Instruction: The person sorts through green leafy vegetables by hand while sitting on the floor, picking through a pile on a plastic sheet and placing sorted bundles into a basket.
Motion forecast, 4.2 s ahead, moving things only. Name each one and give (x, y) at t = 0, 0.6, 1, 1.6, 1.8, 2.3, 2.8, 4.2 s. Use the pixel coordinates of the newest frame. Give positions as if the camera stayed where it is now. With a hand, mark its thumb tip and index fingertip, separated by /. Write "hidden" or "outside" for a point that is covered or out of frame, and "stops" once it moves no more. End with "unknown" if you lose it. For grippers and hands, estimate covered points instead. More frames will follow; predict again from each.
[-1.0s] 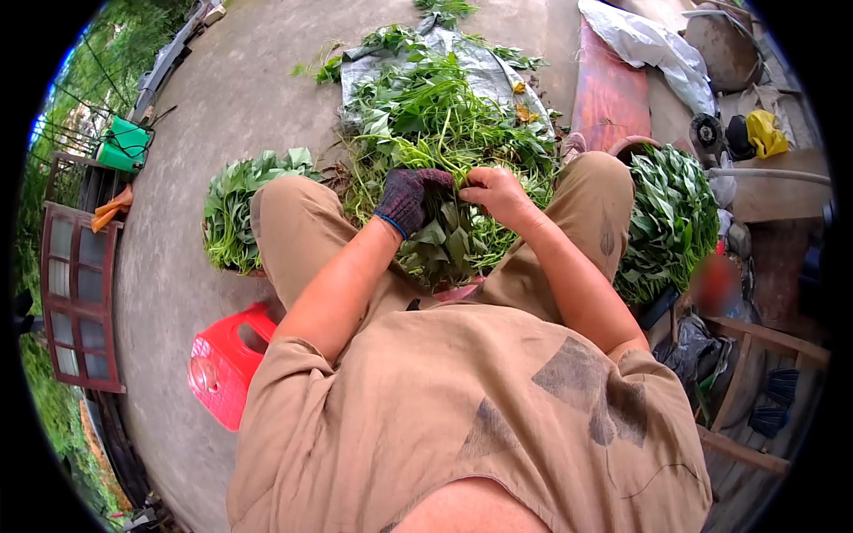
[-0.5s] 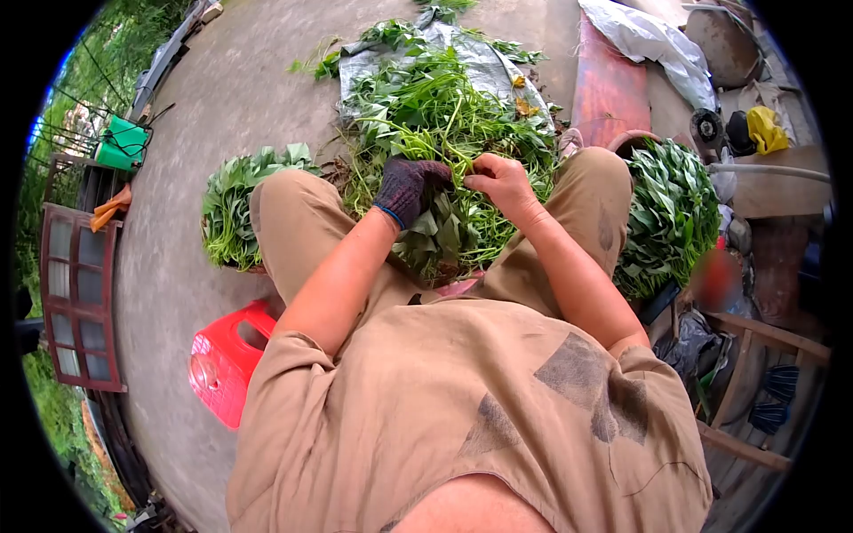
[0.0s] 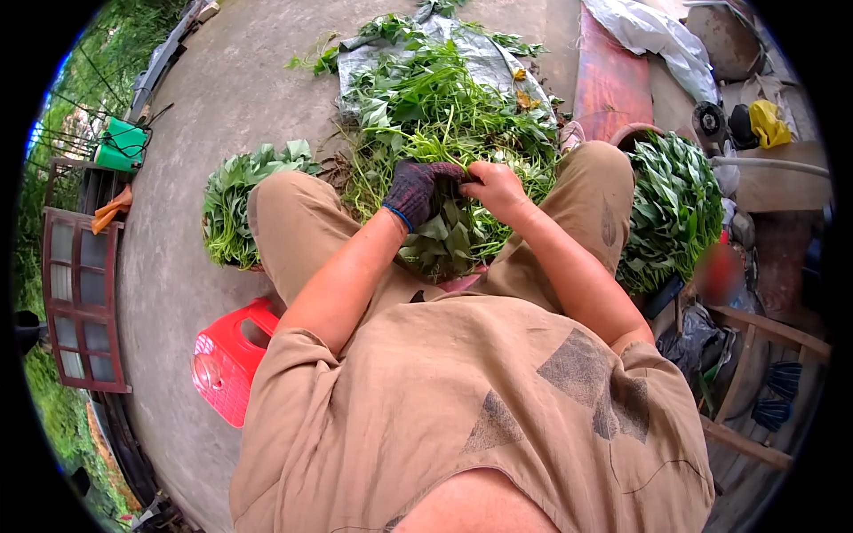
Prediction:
left hand: (450, 172)/(461, 175) (437, 176)/(439, 173) (437, 181)/(444, 176) (446, 183)/(451, 176) (414, 170)/(425, 173) (454, 196)/(459, 190) (427, 180)/(437, 187) (474, 191)/(470, 179)
right hand: (464, 190)/(473, 182) (477, 187)/(478, 190) (470, 190)/(468, 180) (460, 191)/(461, 180) (467, 190)/(468, 182) (467, 186)/(463, 173) (470, 193)/(468, 185) (464, 170)/(473, 161)

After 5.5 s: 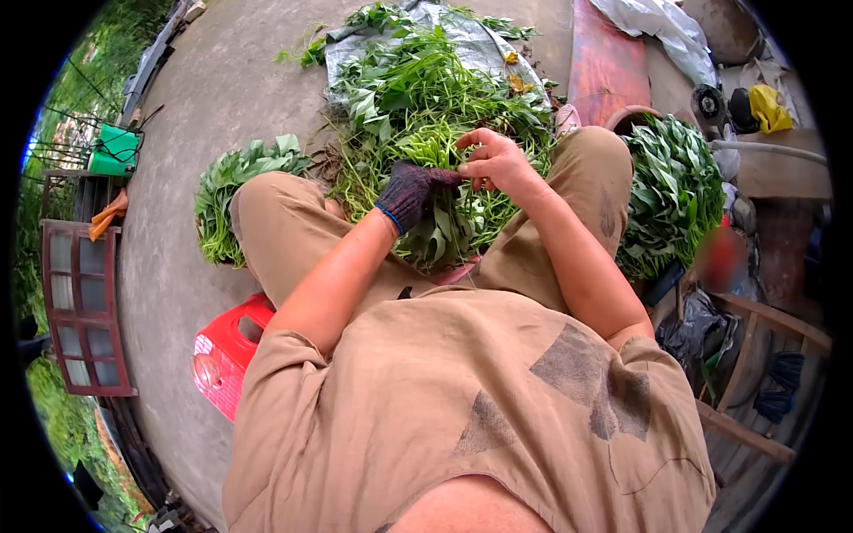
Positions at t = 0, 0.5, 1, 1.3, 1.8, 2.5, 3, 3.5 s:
bunch of leafy green stems: (435, 193) (313, 164) (417, 193) (416, 195) (406, 197) (391, 202) (405, 198) (408, 202)
left hand: (455, 179)/(455, 170) (325, 134)/(328, 130) (438, 184)/(438, 174) (435, 186)/(434, 174) (426, 193)/(428, 187) (408, 173)/(412, 173) (422, 196)/(419, 191) (428, 208)/(429, 199)
right hand: (463, 169)/(460, 147) (504, 147)/(493, 137) (464, 171)/(462, 166) (459, 169)/(448, 159) (452, 178)/(451, 173) (458, 135)/(461, 134) (433, 173)/(428, 167) (451, 177)/(453, 178)

